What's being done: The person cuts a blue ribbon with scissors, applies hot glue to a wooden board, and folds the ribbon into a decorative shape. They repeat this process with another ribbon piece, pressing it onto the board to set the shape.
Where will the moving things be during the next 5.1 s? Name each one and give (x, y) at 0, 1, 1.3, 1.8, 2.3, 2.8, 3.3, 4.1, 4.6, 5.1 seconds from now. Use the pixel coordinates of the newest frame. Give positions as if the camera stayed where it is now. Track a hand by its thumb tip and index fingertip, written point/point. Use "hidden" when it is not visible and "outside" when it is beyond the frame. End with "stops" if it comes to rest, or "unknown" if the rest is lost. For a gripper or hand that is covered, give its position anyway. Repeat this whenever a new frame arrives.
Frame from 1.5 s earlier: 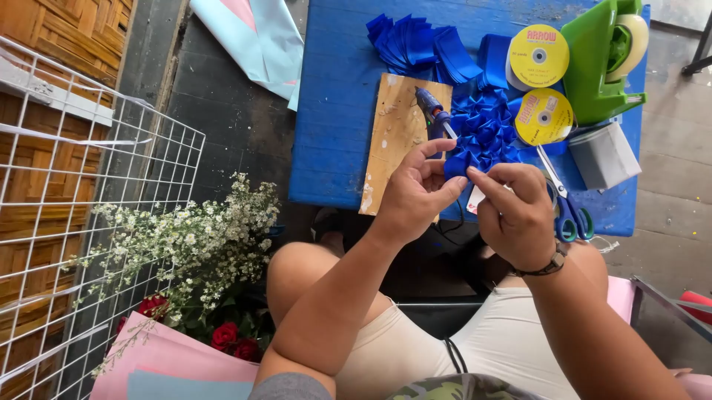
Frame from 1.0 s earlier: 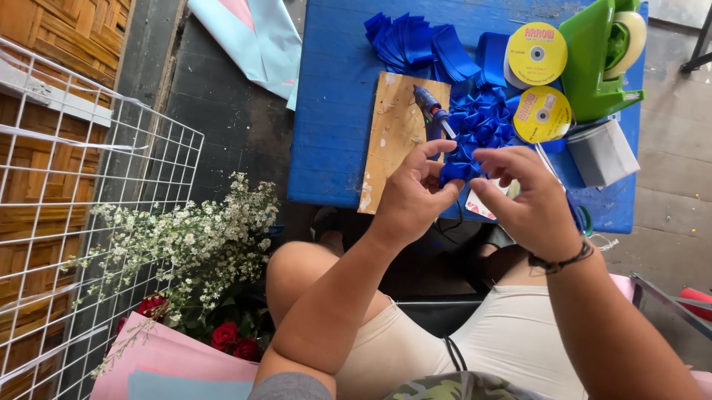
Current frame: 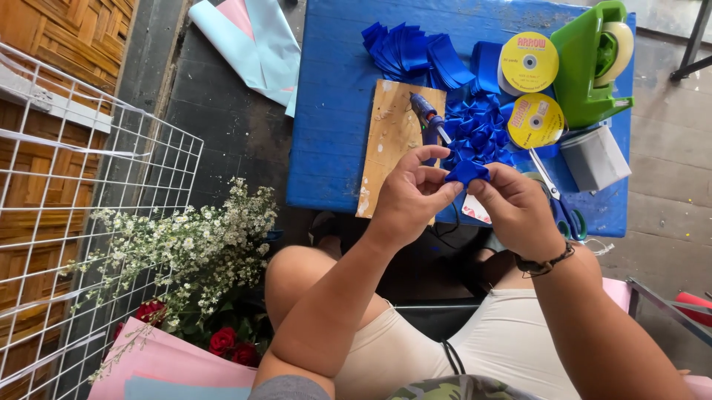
blue satin ribbon piece: (466, 171) (470, 170) (457, 178) (453, 186) (456, 205) (431, 161) (429, 160) (451, 178) (453, 188) (454, 188)
blue-handled scissors: (555, 194) (555, 194) (555, 194) (555, 194) (555, 194) (552, 196) (555, 195) (495, 238) (480, 219) (484, 220)
left hand: (460, 188)/(449, 152) (462, 186)/(458, 175) (455, 187)/(454, 184) (458, 197)/(452, 192) (463, 217)/(465, 207) (441, 164)/(433, 156) (437, 166)/(426, 156) (462, 189)/(453, 168) (469, 200)/(451, 174) (467, 200)/(451, 175)
right hand: (473, 178)/(465, 187) (476, 179)/(472, 189) (467, 188)/(461, 186) (467, 197)/(465, 195) (468, 213)/(464, 207) (572, 231)/(572, 199) (560, 226)/(570, 198) (471, 280)/(504, 228) (453, 254)/(489, 212) (459, 250)/(491, 213)

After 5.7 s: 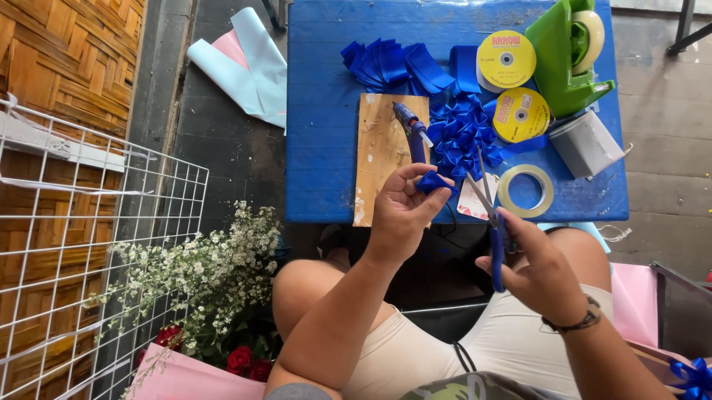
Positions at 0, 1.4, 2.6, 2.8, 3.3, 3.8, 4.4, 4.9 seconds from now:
blue satin ribbon piece: (432, 182) (448, 190) (447, 191) (448, 191) (449, 184) (437, 176) (431, 170) (455, 187)
blue-handled scissors: (494, 220) (508, 222) (495, 225) (496, 225) (546, 183) (557, 183) (554, 165) (555, 164)
left hand: (446, 193)/(432, 168) (457, 202)/(448, 175) (463, 204)/(455, 176) (462, 203)/(453, 175) (457, 197)/(448, 170) (448, 187)/(437, 164) (433, 177)/(431, 159) (452, 184)/(450, 175)
right hand: (479, 262)/(502, 210) (498, 268)/(516, 217) (502, 258)/(509, 219) (511, 254)/(510, 218) (540, 221)/(559, 187) (560, 215)/(570, 190) (566, 192)/(564, 170) (477, 202)/(473, 185)

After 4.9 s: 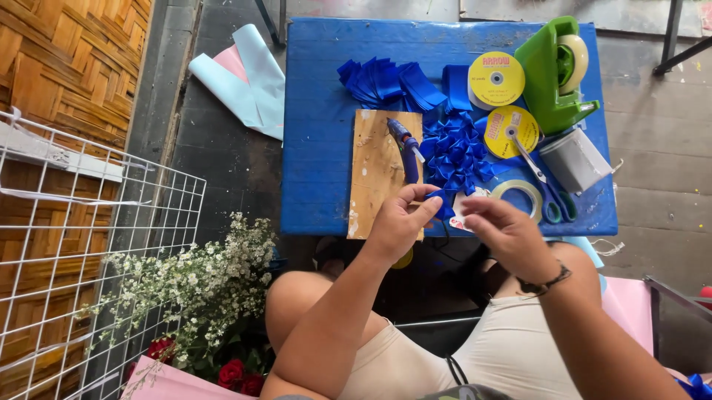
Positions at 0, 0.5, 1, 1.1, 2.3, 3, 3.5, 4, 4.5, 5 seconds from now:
blue satin ribbon piece: (442, 202) (445, 191) (447, 197) (452, 193) (448, 196) (483, 156) hidden hidden hidden hidden
left hand: (439, 199)/(438, 190) (442, 207)/(436, 192) (430, 199)/(430, 189) (436, 201)/(436, 190) (441, 210)/(440, 207) (413, 190)/(408, 181) (385, 176)/(385, 168) (368, 174)/(366, 167) (369, 165)/(366, 157) (352, 156)/(351, 151)
right hand: (464, 217)/(460, 200) (459, 196)/(455, 196) (468, 193)/(461, 193) (475, 191)/(466, 188) (455, 202)/(451, 212) (493, 162)/(493, 161) (484, 176)/(483, 169) (414, 162)/(408, 147) (434, 166)/(430, 152) (413, 104)/(409, 95)

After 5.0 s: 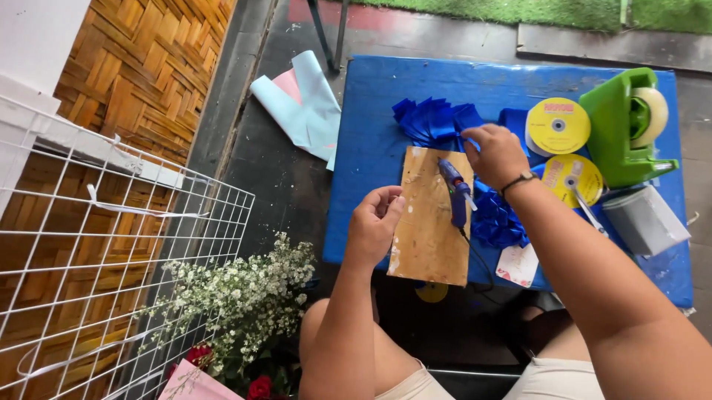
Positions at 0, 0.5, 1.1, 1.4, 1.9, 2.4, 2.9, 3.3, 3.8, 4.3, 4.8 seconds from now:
blue satin ribbon piece: (472, 140) (464, 138) (427, 238) stops
blue hot glue gun: (457, 187) (457, 187) (457, 187) (457, 189) (480, 213) (473, 239) (471, 236) (468, 238) stops
left hand: (402, 199)/(400, 192) (385, 190)/(384, 182) (403, 220)/(403, 211) (425, 245)/(426, 221) (424, 258)/(423, 218) stops
right hand: (465, 144)/(461, 135) (449, 135)/(443, 130) (432, 261)/(429, 251) (453, 218)/(480, 196) (475, 239)/(472, 236) (478, 261)/(483, 253) (474, 254)/(480, 251) (473, 257)/(477, 249) (474, 262)/(479, 254) (474, 258)/(478, 248) (473, 259)/(480, 247)

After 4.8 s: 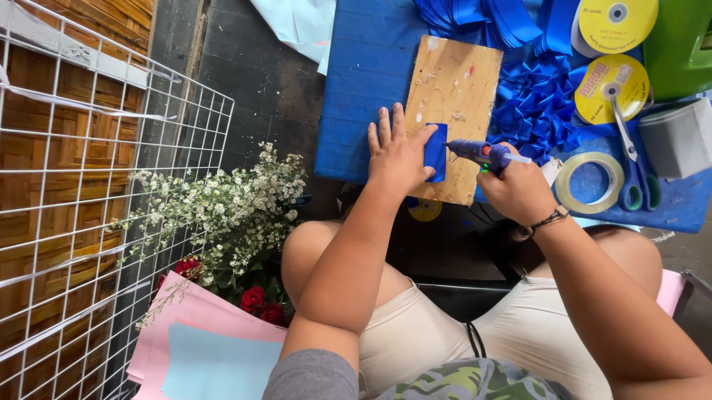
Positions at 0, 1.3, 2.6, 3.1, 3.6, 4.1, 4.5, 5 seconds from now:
blue satin ribbon piece: (436, 152) (436, 152) (436, 152) (436, 153) (436, 153) (435, 150) (436, 153) (417, 162)
blue hot glue gun: (486, 154) (483, 174) (483, 179) (484, 162) (520, 124) (479, 85) stops
left hand: (433, 172)/(433, 127) (433, 170)/(433, 127) (433, 170)/(433, 126) (433, 170)/(433, 127) (430, 171)/(434, 123) (420, 155)/(410, 175) (414, 171)/(412, 181) (398, 164)/(400, 168)
right hand: (485, 176)/(493, 163) (487, 194)/(490, 183) (484, 199)/(495, 193) (480, 181)/(491, 170) (516, 150)/(517, 142) (462, 103)/(473, 114) (504, 142)/(518, 112) (446, 154)/(443, 143)

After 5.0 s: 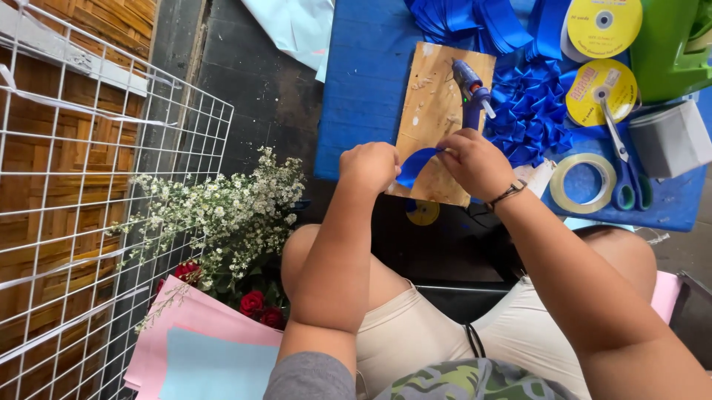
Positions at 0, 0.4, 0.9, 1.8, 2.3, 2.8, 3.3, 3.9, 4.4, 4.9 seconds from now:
blue satin ribbon piece: (415, 164) (428, 155) (425, 157) (425, 158) (432, 156) (434, 158) (433, 157) (446, 155) (464, 155) (482, 156)
left hand: (396, 167)/(398, 171) (410, 149)/(419, 151) (400, 149)/(426, 153) (401, 149)/(427, 150) (419, 163)/(438, 154) (420, 162)/(437, 151) (417, 160)/(437, 149) (436, 151)/(433, 148) (466, 135)/(458, 121) (471, 141)/(463, 133)
right hand: (443, 157)/(440, 146) (448, 160)/(444, 148) (452, 161)/(442, 158) (448, 163)/(441, 161) (450, 168)/(441, 161) (456, 171)/(448, 164) (451, 171)/(446, 164) (507, 193)/(497, 176) (466, 195)/(470, 180) (485, 183)/(489, 175)

